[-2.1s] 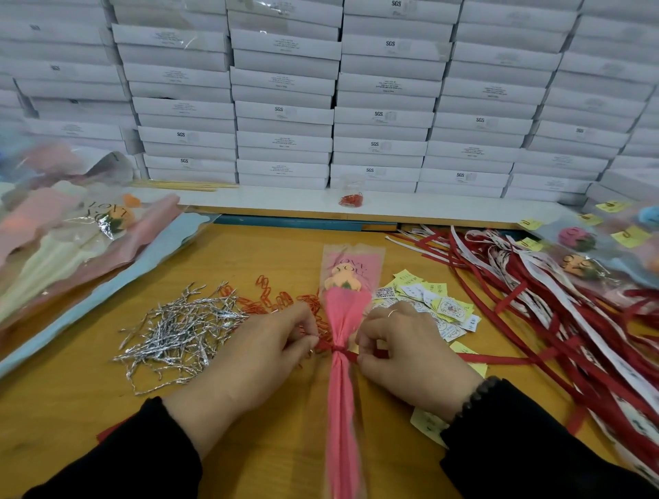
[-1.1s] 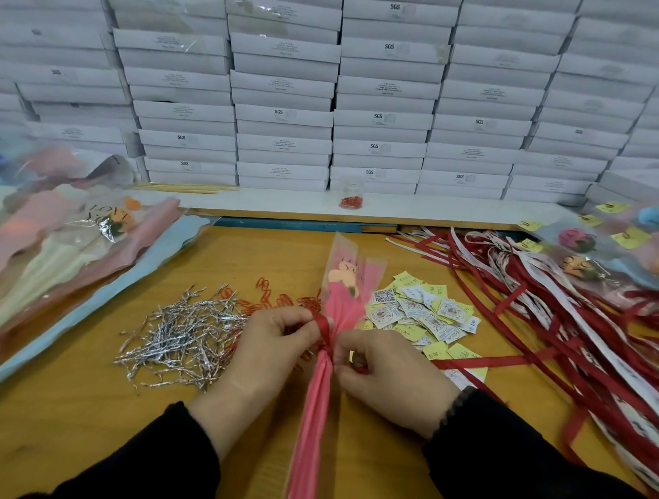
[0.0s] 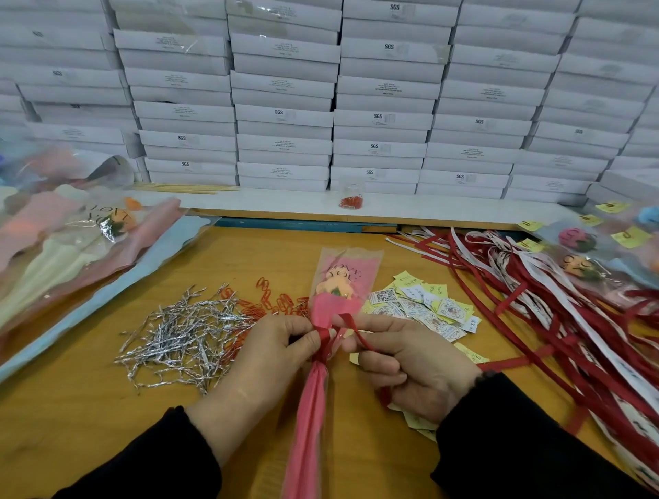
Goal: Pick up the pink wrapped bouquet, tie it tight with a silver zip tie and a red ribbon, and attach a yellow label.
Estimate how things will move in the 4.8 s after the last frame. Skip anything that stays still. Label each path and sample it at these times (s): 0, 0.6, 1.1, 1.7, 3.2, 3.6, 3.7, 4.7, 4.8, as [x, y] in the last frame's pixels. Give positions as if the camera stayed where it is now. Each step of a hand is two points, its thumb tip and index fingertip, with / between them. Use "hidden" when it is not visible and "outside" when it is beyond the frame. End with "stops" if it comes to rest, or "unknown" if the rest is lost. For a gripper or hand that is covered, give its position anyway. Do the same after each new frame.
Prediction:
pink wrapped bouquet: [323, 345] [328, 345] [325, 347] [328, 354] [333, 344] [326, 344] [321, 342] [295, 361] [295, 366]
red ribbon: [327, 340] [329, 344] [323, 344] [328, 365] [331, 352] [325, 349] [321, 346] [255, 424] [249, 434]
left hand: [333, 329]/[326, 366] [343, 350]/[331, 360] [329, 348]/[327, 347] [330, 368]/[325, 377] [289, 333]/[281, 345] [288, 331]/[299, 315] [299, 313]/[305, 315] [266, 428]/[305, 370] [264, 440]/[305, 387]
right hand: [348, 340]/[326, 326] [340, 345]/[319, 331] [329, 349]/[308, 322] [327, 356]/[324, 360] [363, 360]/[366, 368] [349, 351]/[358, 351] [341, 353]/[351, 352] [367, 294]/[366, 314] [355, 311]/[364, 318]

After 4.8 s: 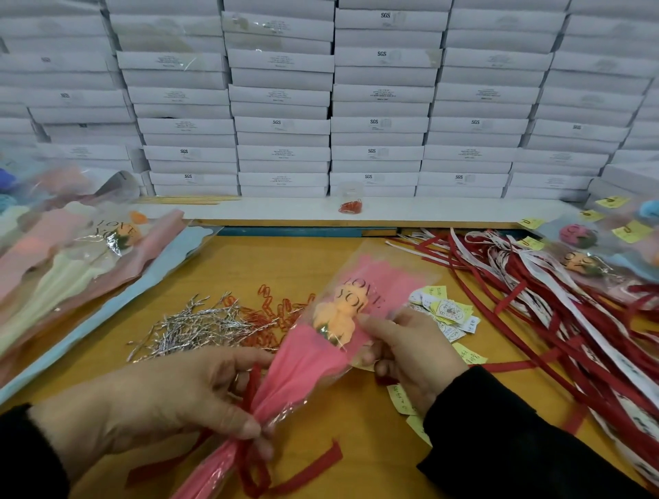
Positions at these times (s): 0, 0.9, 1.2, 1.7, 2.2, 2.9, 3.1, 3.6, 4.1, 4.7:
pink wrapped bouquet: [293, 370] [259, 409] [265, 412] [262, 420] [259, 423] [260, 424] [259, 428] [262, 427] [265, 433] [264, 425]
yellow label: hidden hidden hidden [367, 358] [364, 352] [300, 289] [293, 292] [278, 322] [282, 334] [280, 333]
left hand: [262, 443]/[302, 390] [309, 324]/[297, 356] [316, 336]/[318, 330] [301, 324]/[302, 327] [299, 327]/[294, 337] [304, 324]/[300, 335] [306, 329]/[305, 333] [298, 336]/[307, 330] [291, 320]/[293, 333] [288, 319]/[287, 331]
right hand: [352, 315]/[361, 322] [306, 353]/[304, 335] [326, 321]/[319, 330] [376, 303]/[372, 305] [346, 359]/[362, 333] [308, 288]/[305, 280] [307, 284]/[300, 276] [286, 315]/[287, 313] [287, 318]/[291, 320] [322, 336]/[318, 323]

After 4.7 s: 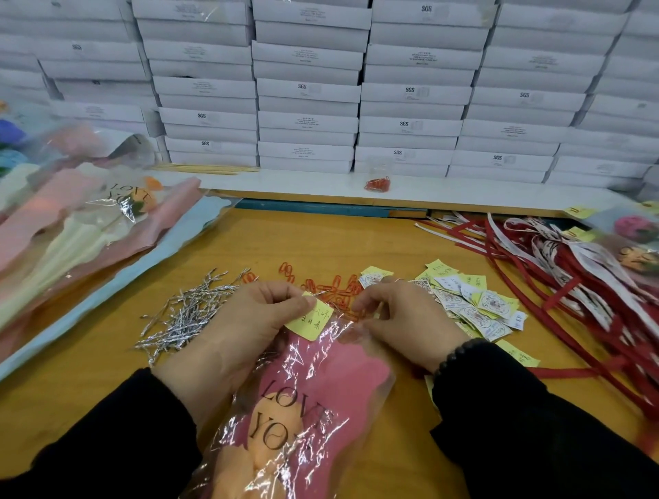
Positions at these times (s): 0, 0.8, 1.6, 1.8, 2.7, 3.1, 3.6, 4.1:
yellow label: [310, 318] [314, 320] [316, 322] [317, 322] [321, 320] [321, 320] [324, 322] [326, 326]
red paper clip: hidden [348, 297] [354, 290] [357, 291] [347, 277] [339, 298] [353, 284] [342, 291]
left hand: [316, 303]/[315, 315] [318, 304]/[321, 319] [323, 304]/[324, 321] [323, 304]/[324, 321] [327, 303]/[331, 314] [329, 305]/[330, 310] [334, 305]/[336, 316] [334, 307]/[336, 315]
right hand: [350, 322]/[347, 308] [348, 303]/[342, 293] [352, 289]/[358, 287] [359, 296]/[369, 291] [346, 282]/[344, 276] [343, 303]/[332, 292] [349, 278]/[349, 280] [339, 284]/[340, 286]

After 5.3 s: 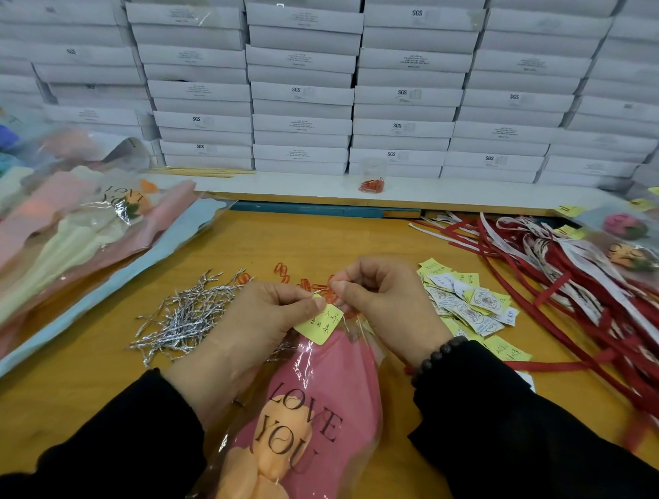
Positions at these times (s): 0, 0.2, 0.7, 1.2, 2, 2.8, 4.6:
pink wrapped bouquet: [291, 422] [292, 422] [294, 424] [291, 420] [319, 404] [290, 325] hidden
yellow label: [319, 322] [318, 321] [318, 326] [312, 320] [358, 277] [268, 209] hidden
red paper clip: [331, 292] [330, 295] [326, 312] [322, 306] [369, 270] hidden hidden
left hand: [328, 305]/[330, 313] [328, 303]/[332, 312] [325, 307]/[327, 318] [324, 301]/[324, 314] [338, 359]/[334, 353] [277, 261]/[279, 269] unknown
right hand: [326, 282]/[328, 287] [327, 285]/[327, 291] [318, 296]/[318, 304] [317, 308]/[322, 301] [372, 272]/[369, 269] [272, 346]/[300, 376] unknown

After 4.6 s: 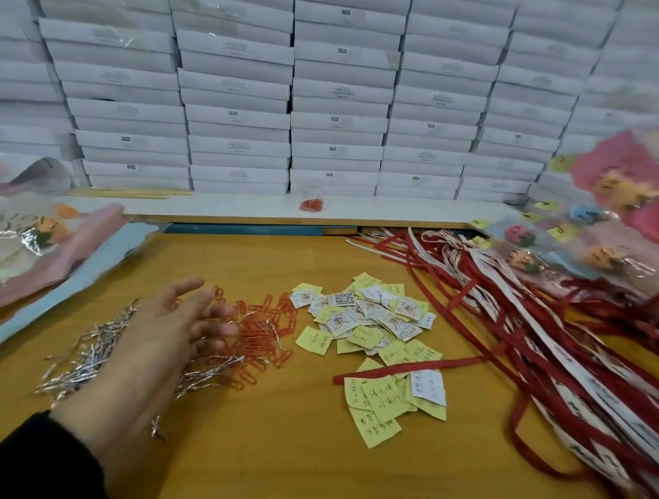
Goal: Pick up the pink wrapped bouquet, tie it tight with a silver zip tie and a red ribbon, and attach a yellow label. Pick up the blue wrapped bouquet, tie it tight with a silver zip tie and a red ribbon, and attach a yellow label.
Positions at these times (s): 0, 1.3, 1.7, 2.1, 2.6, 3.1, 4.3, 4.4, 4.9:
blue wrapped bouquet: [64, 291] [64, 291] [88, 288] [112, 285] [145, 281] [281, 331] [270, 331] [273, 334] [272, 337]

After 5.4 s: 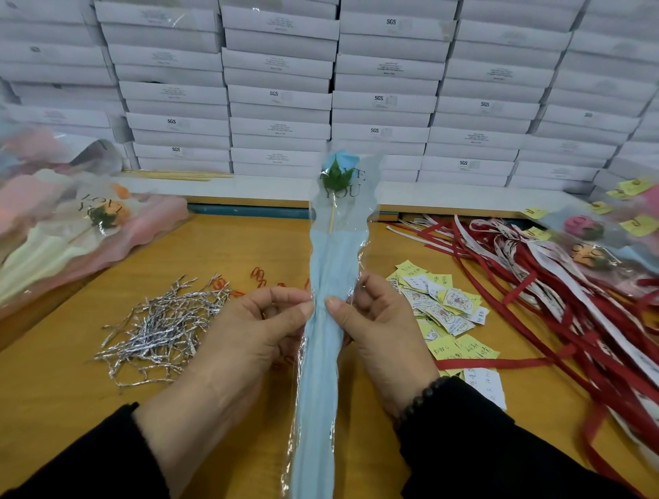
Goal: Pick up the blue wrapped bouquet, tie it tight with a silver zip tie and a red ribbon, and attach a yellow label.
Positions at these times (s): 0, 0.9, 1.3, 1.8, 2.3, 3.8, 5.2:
blue wrapped bouquet: [323, 321] [315, 325] [309, 319] [311, 320] [310, 323] [301, 318] [233, 297]
left hand: [317, 312]/[317, 302] [312, 307]/[308, 302] [304, 300]/[300, 295] [311, 308]/[305, 298] [315, 313]/[313, 304] [313, 308]/[312, 306] [246, 256]/[252, 262]
right hand: [323, 299]/[322, 277] [318, 298]/[318, 289] [323, 305]/[324, 303] [319, 307]/[322, 308] [313, 315]/[321, 310] [308, 306]/[308, 313] [270, 334]/[264, 333]

